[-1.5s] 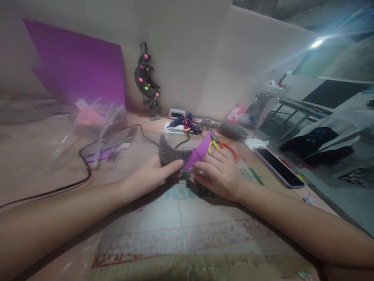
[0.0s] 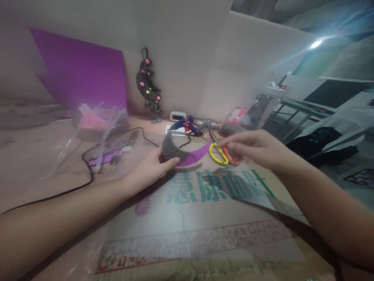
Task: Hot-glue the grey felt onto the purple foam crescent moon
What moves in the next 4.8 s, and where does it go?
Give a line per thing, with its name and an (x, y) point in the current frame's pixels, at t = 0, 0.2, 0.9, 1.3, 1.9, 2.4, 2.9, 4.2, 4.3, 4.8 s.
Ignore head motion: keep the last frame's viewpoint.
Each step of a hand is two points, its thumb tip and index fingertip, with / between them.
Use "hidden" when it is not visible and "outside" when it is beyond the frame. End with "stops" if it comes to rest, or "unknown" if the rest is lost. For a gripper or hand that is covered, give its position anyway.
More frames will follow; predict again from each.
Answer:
blue hot glue gun: (185, 124) (185, 124) (183, 123) (189, 121) (234, 136) (219, 156) stops
grey yarn strand: (221, 148) (206, 181) stops
left hand: (180, 159)/(179, 160) (179, 157)/(179, 155) (181, 161)/(182, 160) (181, 162)/(183, 159) (176, 152)/(178, 149) stops
right hand: (228, 150)/(218, 148) (241, 185)/(220, 167) (187, 132)/(189, 129) (193, 129)/(193, 123) (220, 143)/(221, 142) (211, 162)/(212, 162) stops

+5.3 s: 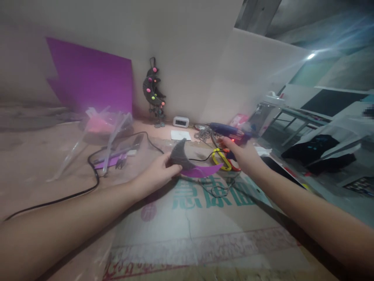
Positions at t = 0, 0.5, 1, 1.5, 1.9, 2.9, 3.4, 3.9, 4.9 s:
grey and purple crescent moon: (189, 166) (183, 157) (179, 151) (188, 163) (192, 170) (196, 173) stops
blue hot glue gun: (229, 132) (190, 130) stops
smartphone in lilac case: (282, 172) (282, 172) (282, 172) (282, 172) (282, 172) (280, 172) (270, 163) (243, 191) (243, 191)
grey yarn strand: (216, 187) (216, 187) (216, 187) (217, 162) (213, 159) (212, 166) stops
left hand: (181, 167)/(183, 164) (181, 156)/(179, 158) (174, 149)/(172, 154) (184, 159)/(180, 163) (188, 165)/(184, 170) (191, 167)/(185, 173) (191, 168)/(185, 174) (189, 169)/(180, 176) (188, 169)/(176, 179)
right hand: (221, 138)/(220, 139) (190, 135)/(191, 134) (207, 151)/(201, 148) (215, 154)/(215, 162) (213, 151)/(213, 157) (270, 174)/(272, 160) (265, 173)/(272, 161) (254, 170)/(249, 164) (261, 187)/(260, 192)

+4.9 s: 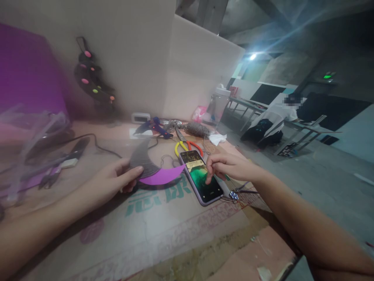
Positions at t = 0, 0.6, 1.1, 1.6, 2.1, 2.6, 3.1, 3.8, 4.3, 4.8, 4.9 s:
grey and purple crescent moon: (153, 172) (153, 173) (153, 172) (154, 173) (154, 173) (153, 174) (153, 173) (138, 162) (136, 160) stops
smartphone in lilac case: (201, 176) (201, 176) (201, 176) (197, 174) (197, 167) (202, 156) (223, 152) (225, 154) stops
left hand: (144, 168)/(133, 181) (145, 168)/(134, 182) (144, 169)/(133, 181) (145, 169)/(133, 182) (144, 170)/(136, 180) (145, 170)/(135, 181) (146, 170)/(140, 178) (134, 158)/(133, 161) (129, 153)/(135, 153) (134, 154)/(134, 159) (135, 156)/(134, 160)
right hand: (214, 170)/(213, 174) (213, 167)/(211, 171) (212, 157)/(207, 158) (194, 201)/(193, 155) (201, 182)/(195, 151) (207, 167)/(204, 141) (219, 156)/(224, 140) (167, 162)/(163, 147) (157, 154)/(152, 156) (158, 155)/(159, 162) (158, 156)/(159, 162)

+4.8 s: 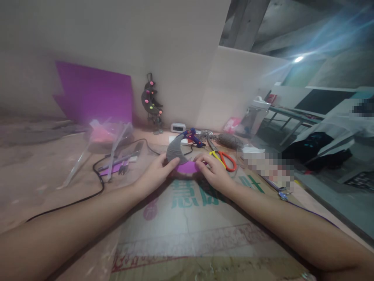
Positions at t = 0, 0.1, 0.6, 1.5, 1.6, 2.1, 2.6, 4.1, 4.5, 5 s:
grey and purple crescent moon: (181, 162) (182, 162) (184, 164) (187, 164) (187, 164) (188, 169) (189, 169) (185, 162) stops
left hand: (181, 158)/(179, 162) (181, 160)/(179, 163) (182, 160)/(176, 167) (185, 163)/(179, 167) (185, 163)/(178, 169) (185, 167)/(178, 172) (185, 167)/(177, 175) (184, 162)/(177, 168) stops
right hand: (197, 162)/(197, 168) (197, 162)/(197, 168) (209, 152)/(202, 155) (195, 169)/(193, 151) (195, 167)/(193, 151) (193, 165)/(190, 164) (193, 163)/(194, 167) (193, 168)/(194, 176) stops

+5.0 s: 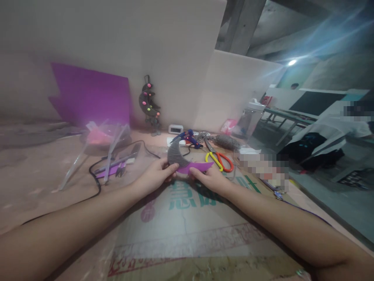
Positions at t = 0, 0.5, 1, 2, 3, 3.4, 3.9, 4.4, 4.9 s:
grey and purple crescent moon: (183, 164) (183, 164) (184, 163) (184, 165) (177, 173) (181, 175) (184, 174) stops
grey yarn strand: hidden hidden hidden hidden (176, 183) (182, 184) (185, 186) stops
left hand: (182, 165)/(176, 170) (182, 166)/(176, 171) (181, 165)/(177, 169) (179, 167)/(176, 171) (179, 162)/(174, 171) (182, 168)/(178, 175) stops
right hand: (191, 169)/(192, 178) (190, 168)/(192, 178) (191, 169)/(192, 178) (191, 170)/(194, 177) (194, 167)/(192, 167) (188, 169)/(191, 177) (189, 166)/(191, 173) stops

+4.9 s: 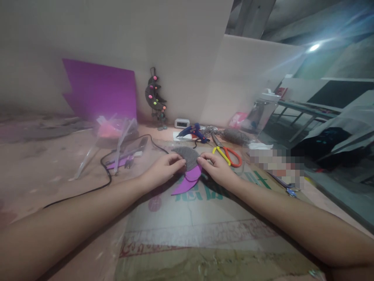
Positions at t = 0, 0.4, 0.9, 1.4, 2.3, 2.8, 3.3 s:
grey yarn strand: (193, 180) (192, 181) (191, 176) (190, 181) (190, 184) (187, 184) (184, 186)
right hand: (198, 159)/(200, 166) (198, 158)/(200, 167) (196, 161)/(198, 169) (197, 161)/(199, 169) (199, 158)/(201, 169) (199, 161)/(194, 163) (197, 162)/(192, 164)

